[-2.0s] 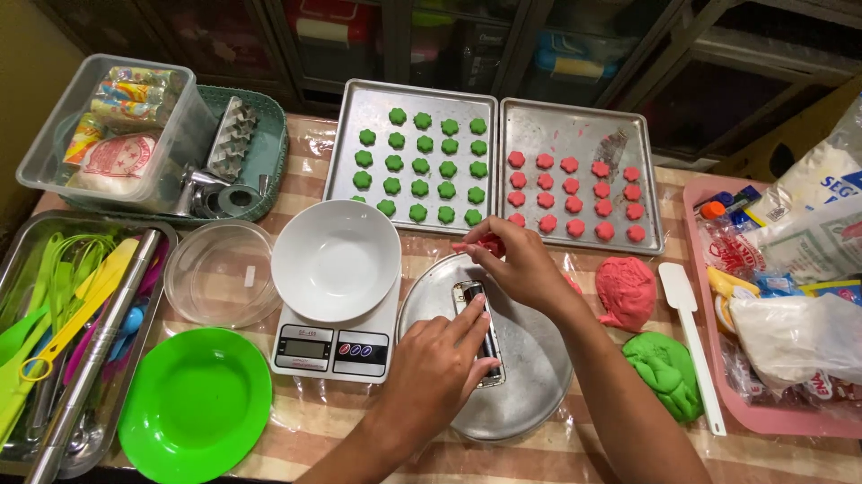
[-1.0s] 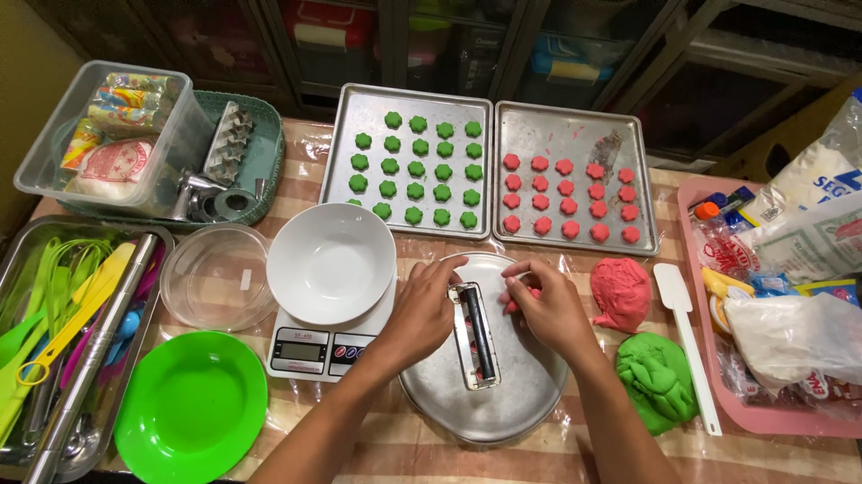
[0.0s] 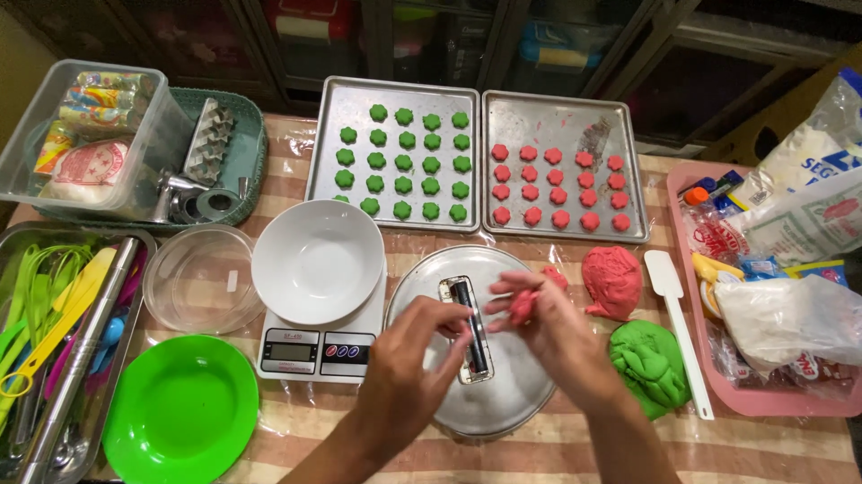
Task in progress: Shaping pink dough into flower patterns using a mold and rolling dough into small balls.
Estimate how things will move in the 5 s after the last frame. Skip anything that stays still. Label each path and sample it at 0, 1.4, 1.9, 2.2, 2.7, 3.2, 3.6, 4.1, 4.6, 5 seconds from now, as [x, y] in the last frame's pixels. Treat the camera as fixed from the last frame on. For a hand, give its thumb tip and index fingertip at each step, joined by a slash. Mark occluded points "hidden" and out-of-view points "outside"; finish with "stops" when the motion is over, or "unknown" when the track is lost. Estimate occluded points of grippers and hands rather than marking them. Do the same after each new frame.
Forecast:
metal flower mold with black handle: [466, 328] [466, 328] [463, 329] [460, 329] [459, 332] [476, 338] [508, 331] [548, 331] [573, 342] [573, 342]
pink dough scraps: [523, 307] [561, 274] stops
left hand: [471, 334]/[469, 315] [422, 367]/[433, 311] [428, 365]/[432, 309] [433, 376]/[432, 311] [426, 361]/[432, 313] [430, 364]/[430, 313] [434, 383]/[430, 312] [435, 389]/[430, 311] stops
right hand: [543, 295]/[498, 281] [465, 311]/[482, 258] [456, 317]/[460, 271] [456, 318]/[460, 272] [460, 324]/[466, 275] [486, 335]/[499, 290] [529, 322]/[539, 282] [565, 319]/[576, 284] [603, 307]/[599, 298] [474, 291]/[476, 258]

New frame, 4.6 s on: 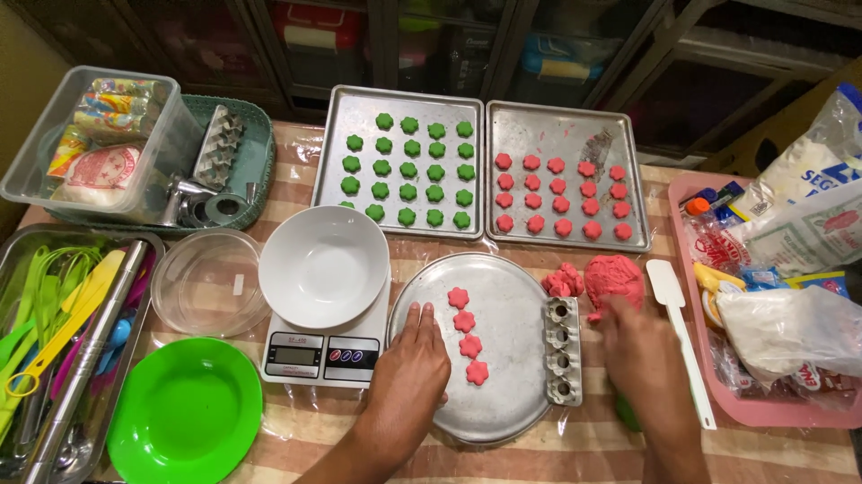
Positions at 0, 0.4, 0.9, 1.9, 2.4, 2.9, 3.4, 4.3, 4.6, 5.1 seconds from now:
pink dough flower: [458, 297] [458, 297] [458, 297] [457, 297] [457, 298] [457, 301] [458, 304] [477, 290] [493, 284] [524, 134]
right hand: [607, 317]/[603, 307] [479, 299]/[481, 267] [453, 312]/[472, 302] [453, 310]/[472, 302] [452, 307]/[470, 299] [455, 306]/[467, 299] [452, 308]/[458, 308] [469, 297]/[474, 296] [486, 288]/[490, 289] [518, 132]/[520, 137]

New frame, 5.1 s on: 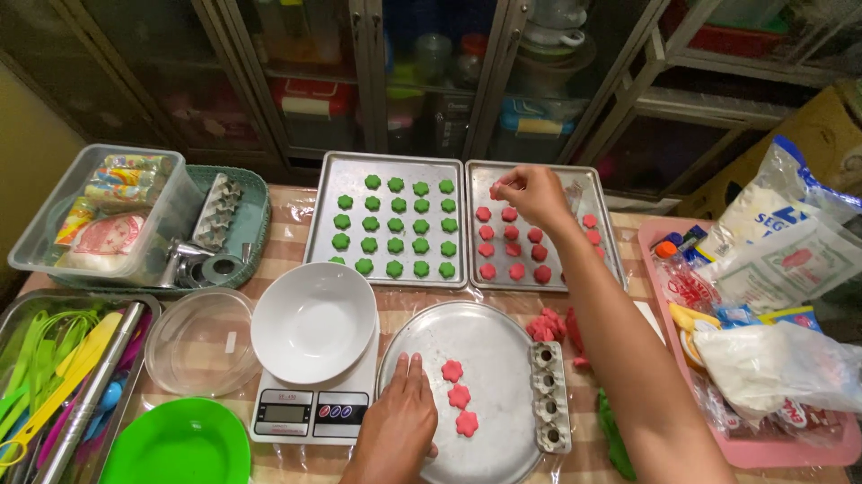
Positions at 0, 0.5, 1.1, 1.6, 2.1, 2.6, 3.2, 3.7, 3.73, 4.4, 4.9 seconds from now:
pink dough flower: [451, 371] [451, 371] [451, 371] [451, 371] [452, 369] [452, 369] [452, 374] [468, 341] [474, 333] [508, 185] [505, 192]
right hand: [493, 189]/[495, 192] [483, 186]/[482, 190] [487, 187]/[486, 184] [467, 309]/[457, 304] [456, 373]/[455, 356] [453, 375]/[457, 368] [449, 375]/[454, 374] [466, 347]/[463, 344] [474, 334]/[468, 332] [510, 184]/[508, 184] [508, 192]/[508, 189]

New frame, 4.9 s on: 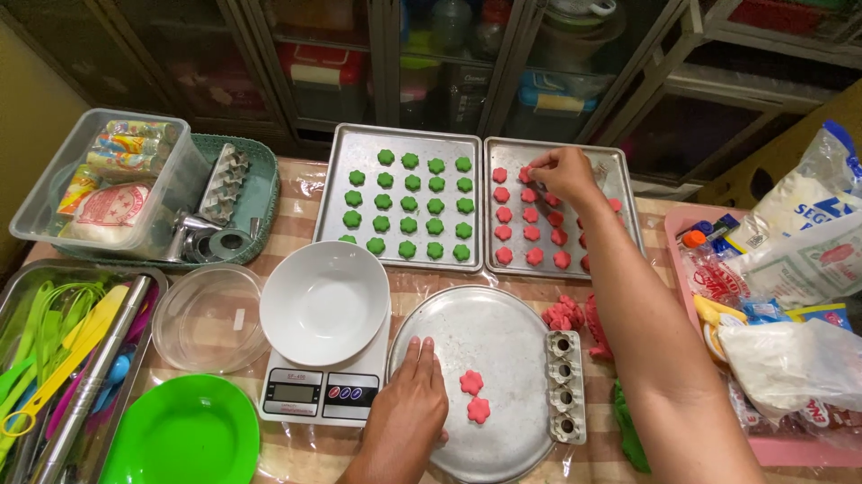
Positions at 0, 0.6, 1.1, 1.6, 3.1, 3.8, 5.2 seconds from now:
pink dough flower: [471, 383] [471, 383] [471, 383] [469, 381] [479, 374] [553, 171] [551, 180]
right hand: [528, 175]/[529, 172] [544, 170]/[536, 165] [494, 279]/[484, 267] [471, 400]/[477, 366] [477, 381]/[477, 377] [552, 169]/[549, 170] [552, 166]/[550, 166]

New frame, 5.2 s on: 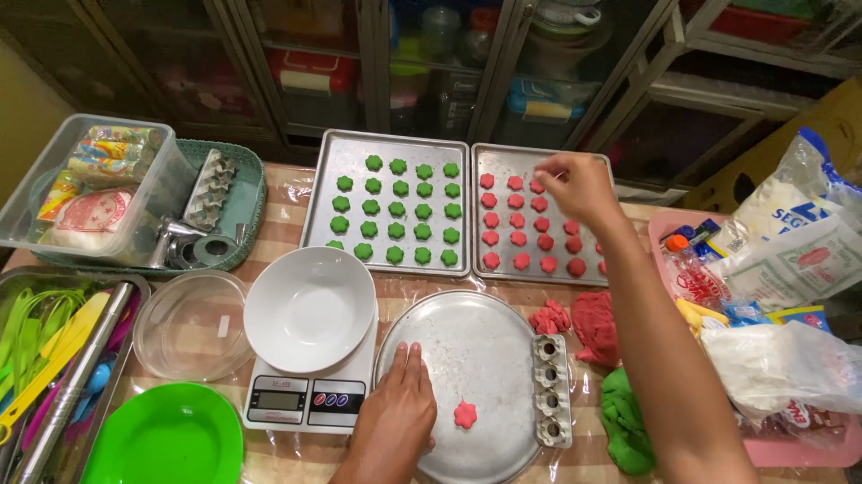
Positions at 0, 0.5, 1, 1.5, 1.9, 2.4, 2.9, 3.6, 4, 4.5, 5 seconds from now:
pink dough flower: [465, 414] [465, 414] [463, 418] [463, 419] [461, 422] [464, 429] [499, 337] [564, 188] stops
right hand: [538, 173]/[536, 173] [453, 390]/[450, 366] [459, 423]/[454, 387] [464, 440]/[469, 410] [457, 429]/[469, 414] [466, 429]/[471, 420] [497, 341]/[492, 344] [564, 183]/[566, 183] [562, 184]/[565, 183] [563, 185]/[567, 186] [567, 168]/[566, 175]

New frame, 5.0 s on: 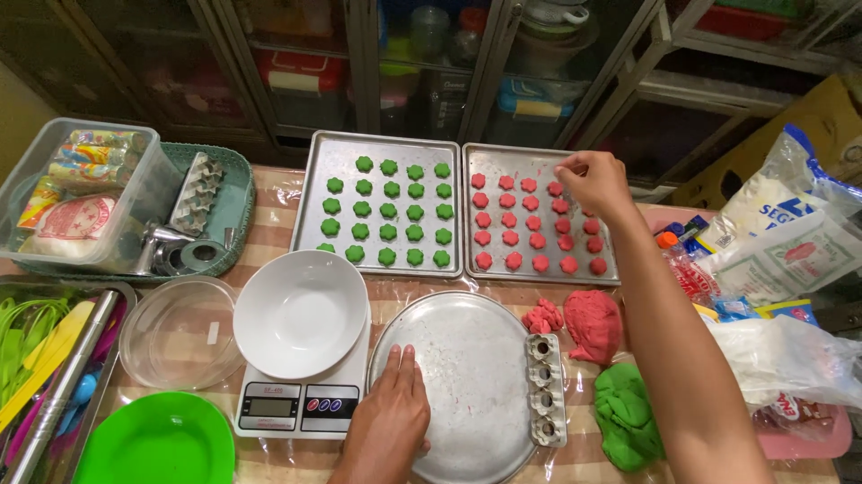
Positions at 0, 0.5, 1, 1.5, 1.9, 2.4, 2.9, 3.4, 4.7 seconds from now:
metal flower mold with black handle: [545, 390] [545, 390] [544, 398] [489, 371] [474, 356] [474, 355] [510, 348] [494, 355] [195, 167]
left hand: [418, 445]/[416, 365] [418, 445]/[415, 364] [420, 446]/[414, 363] [498, 420]/[460, 314] [477, 399]/[458, 313] [472, 394]/[461, 317] [474, 393]/[461, 346] [459, 380]/[453, 384] [219, 211]/[206, 177]
right hand: [559, 168]/[558, 174] [544, 328]/[563, 328] [537, 392]/[539, 353] [495, 373]/[505, 321] [486, 360]/[495, 317] [488, 343]/[476, 332] [507, 329]/[497, 344] [507, 331]/[498, 329] [538, 288]/[538, 271]

